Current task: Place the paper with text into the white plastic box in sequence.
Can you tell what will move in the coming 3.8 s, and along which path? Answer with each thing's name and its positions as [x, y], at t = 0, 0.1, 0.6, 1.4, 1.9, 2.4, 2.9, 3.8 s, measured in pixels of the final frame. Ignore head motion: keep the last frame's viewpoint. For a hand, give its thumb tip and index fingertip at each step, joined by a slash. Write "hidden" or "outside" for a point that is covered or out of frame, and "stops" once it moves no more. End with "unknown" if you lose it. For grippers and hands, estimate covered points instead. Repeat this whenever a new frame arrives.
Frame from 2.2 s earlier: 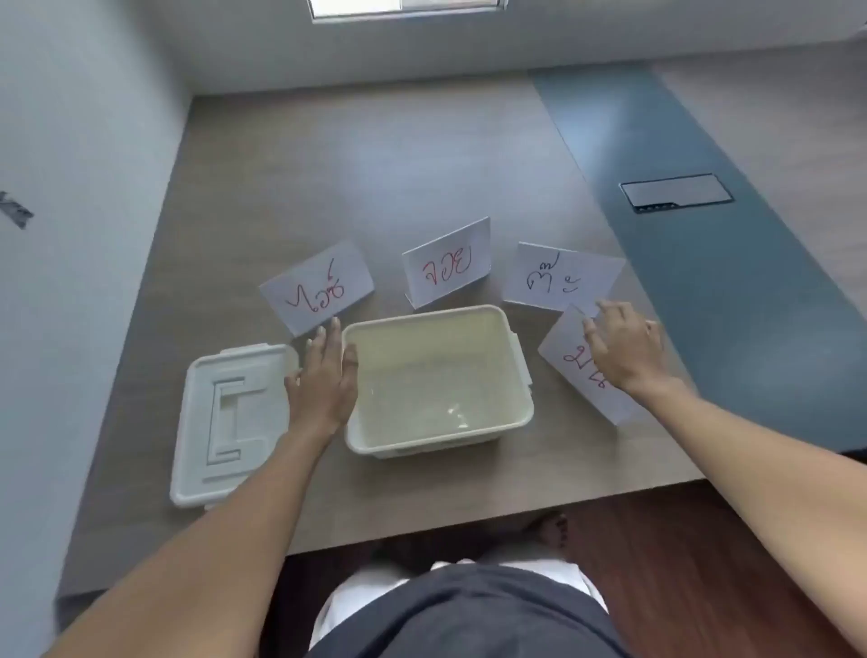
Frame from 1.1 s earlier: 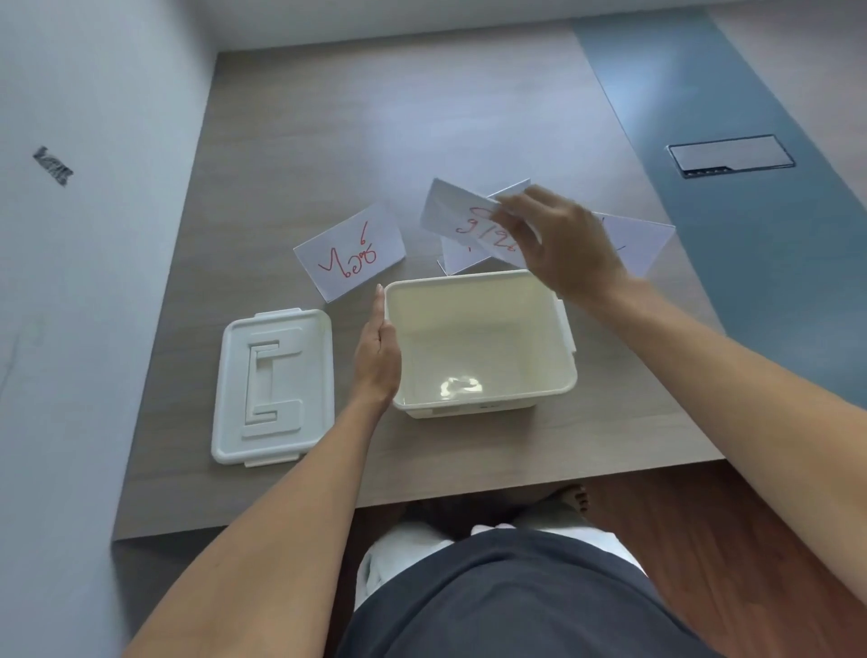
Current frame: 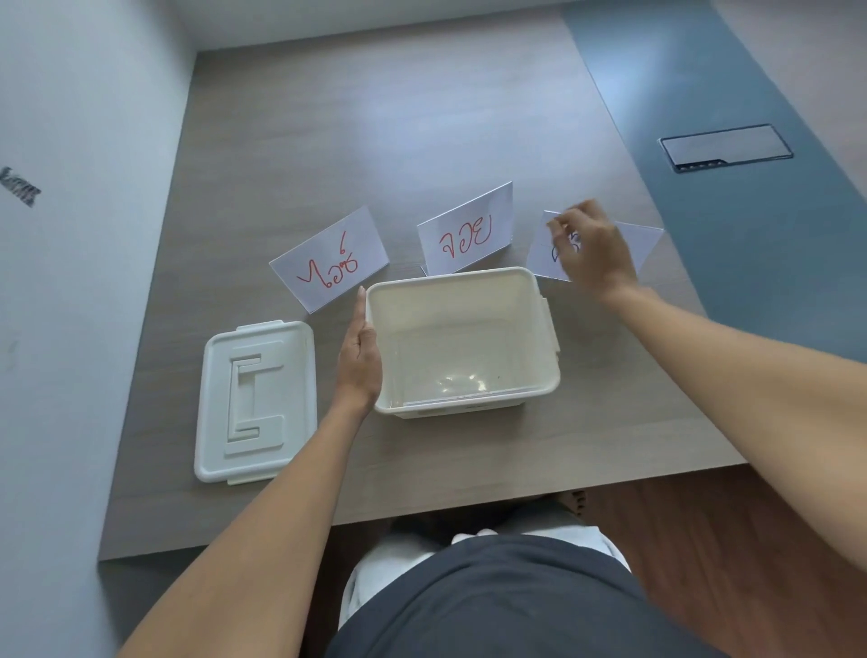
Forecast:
white card with black Thai text ต๊ะ: [593, 251] [593, 251] [583, 260] [444, 293] [461, 383] [480, 379] [480, 379] hidden
white card with red Thai text จอย: [467, 232] [467, 232] [467, 232] [467, 232] [467, 232] [467, 232] [463, 218] [461, 354]
right hand: [557, 226]/[556, 234] [574, 222]/[578, 207] [590, 244]/[576, 248] [464, 283]/[446, 275] [449, 354]/[443, 366] [462, 216]/[448, 183] [497, 201]/[464, 188] [503, 345]/[453, 318]

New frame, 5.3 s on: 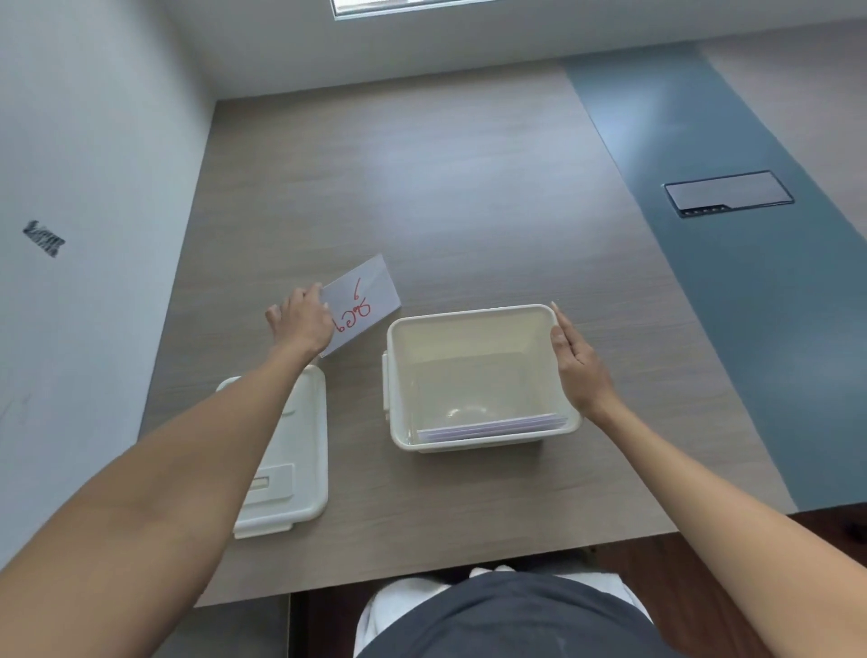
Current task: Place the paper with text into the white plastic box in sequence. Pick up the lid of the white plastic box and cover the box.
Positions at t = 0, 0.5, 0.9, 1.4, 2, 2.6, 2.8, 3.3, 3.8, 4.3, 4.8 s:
white card with red Thai text ไอซ์: [352, 307] [383, 267] [472, 313] [495, 416] [488, 421] stops
white plastic lid with handle: [275, 452] [275, 452] [275, 452] [275, 452] [275, 452] [275, 452] [275, 452] [253, 452] [265, 441] [274, 355] [440, 306]
left hand: [321, 303]/[318, 292] [346, 253]/[349, 256] [434, 291]/[438, 283] [461, 410]/[469, 407] [391, 353]/[391, 324] [227, 414]/[196, 390] [192, 467]/[157, 452] [227, 526]/[190, 527] [234, 519]/[237, 518] [211, 422]/[208, 422] [341, 332]/[341, 333]
right hand: [556, 330]/[551, 304] [554, 329]/[547, 306] [555, 329]/[541, 307] [556, 328]/[541, 309] [533, 330]/[544, 296] [325, 352]/[323, 307] [279, 377]/[276, 334] [270, 394]/[277, 368] [302, 370]/[303, 371] [346, 274]/[354, 283] [529, 261]/[539, 283]

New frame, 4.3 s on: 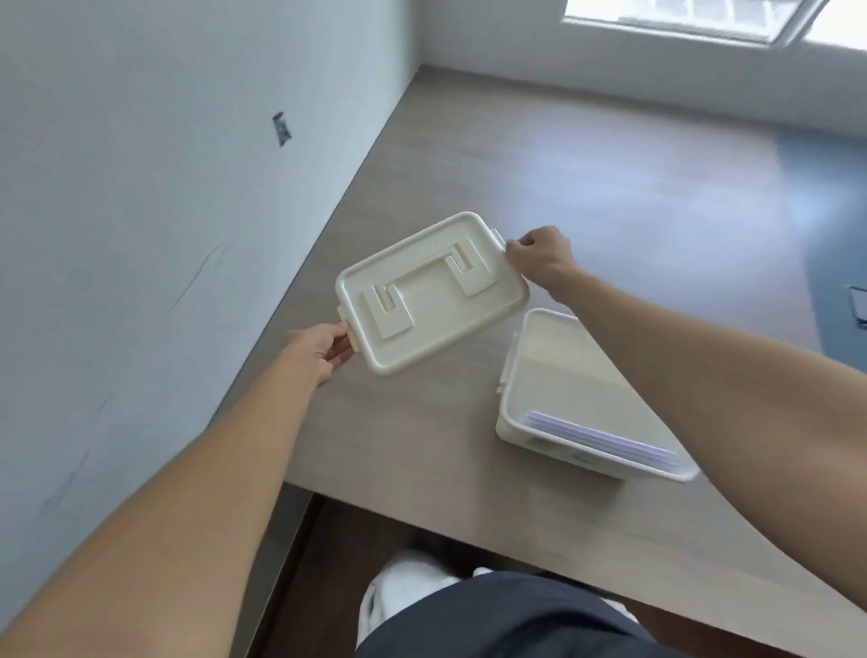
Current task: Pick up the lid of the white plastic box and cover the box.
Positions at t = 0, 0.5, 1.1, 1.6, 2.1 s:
white plastic lid with handle: [432, 292] [599, 308] [615, 378] [606, 383] [599, 386]
left hand: [350, 328]/[351, 326] [494, 296]/[495, 297] [518, 341]/[515, 341] [536, 347]/[513, 350] [530, 361]/[515, 356]
right hand: [516, 247]/[524, 258] [706, 301]/[702, 327] [718, 394]/[716, 419] [705, 398]/[683, 415] [675, 402]/[659, 405]

